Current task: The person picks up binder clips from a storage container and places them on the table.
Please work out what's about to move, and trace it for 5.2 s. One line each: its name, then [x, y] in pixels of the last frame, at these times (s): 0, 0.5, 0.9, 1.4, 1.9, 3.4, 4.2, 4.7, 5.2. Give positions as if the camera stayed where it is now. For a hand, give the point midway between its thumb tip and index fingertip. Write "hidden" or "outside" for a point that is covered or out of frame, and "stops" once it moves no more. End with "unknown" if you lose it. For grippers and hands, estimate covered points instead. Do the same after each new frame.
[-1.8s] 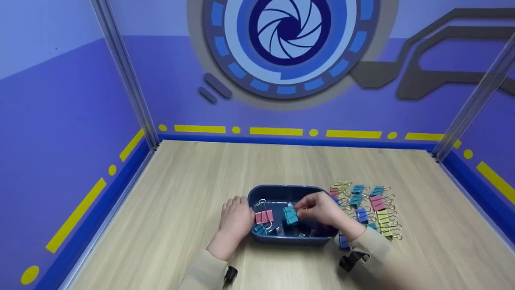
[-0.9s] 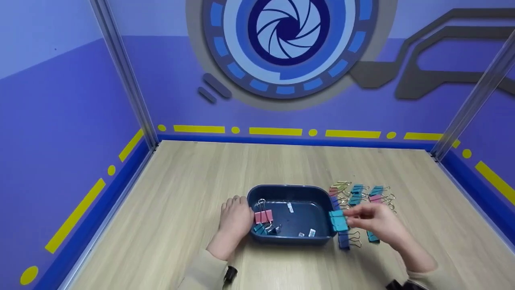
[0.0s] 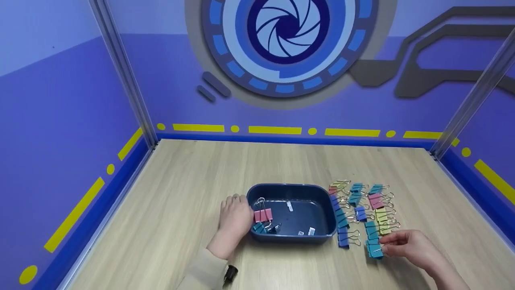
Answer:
large teal binder clip: [374, 249] [367, 243] stops
large pink binder clip: [263, 215] [263, 215] [263, 215] [263, 215] [263, 215] [263, 216] [274, 214] stops
right hand: [382, 248] [376, 243] [376, 241] [381, 234] [351, 215] [263, 203] [286, 204] [282, 209] [281, 213]

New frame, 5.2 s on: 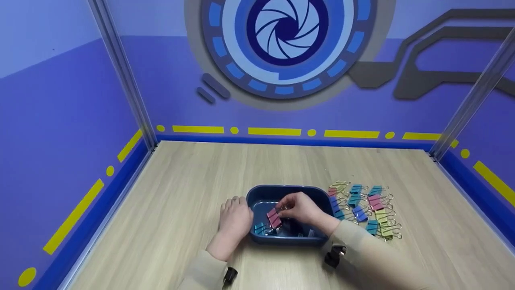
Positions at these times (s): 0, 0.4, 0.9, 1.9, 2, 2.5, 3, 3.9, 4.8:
large pink binder clip: [274, 218] [274, 218] [274, 218] [274, 212] [274, 210] [283, 202] [328, 207] [397, 247] [391, 244]
right hand: [280, 214] [281, 214] [280, 215] [282, 212] [283, 210] [293, 203] [338, 208] [404, 246] [398, 243]

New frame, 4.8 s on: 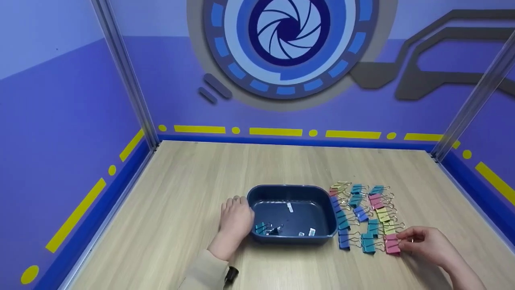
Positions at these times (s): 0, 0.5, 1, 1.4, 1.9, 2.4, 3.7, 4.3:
small teal binder clip: [274, 230] [274, 230] [274, 230] [274, 230] [274, 230] [275, 230] [281, 218] [280, 217]
right hand: [399, 243] [400, 241] [382, 218] [328, 213] [289, 223] [283, 228] [288, 218] [288, 217]

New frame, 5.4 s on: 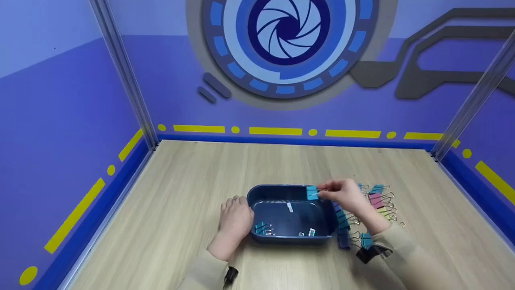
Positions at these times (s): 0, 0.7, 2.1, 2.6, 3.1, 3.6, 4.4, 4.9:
small teal binder clip: [312, 193] [383, 183] [399, 202] stops
right hand: [321, 194] [390, 183] unknown

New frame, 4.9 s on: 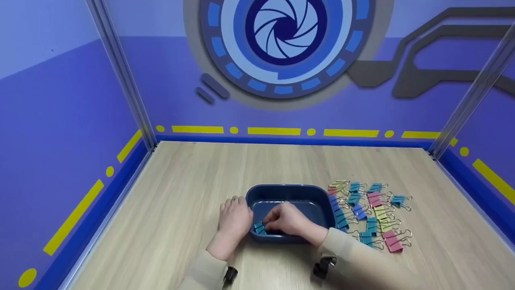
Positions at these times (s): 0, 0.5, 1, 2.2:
small teal binder clip: [260, 229] [275, 218] [313, 205] hidden
right hand: [267, 227] [283, 218] [322, 204] unknown

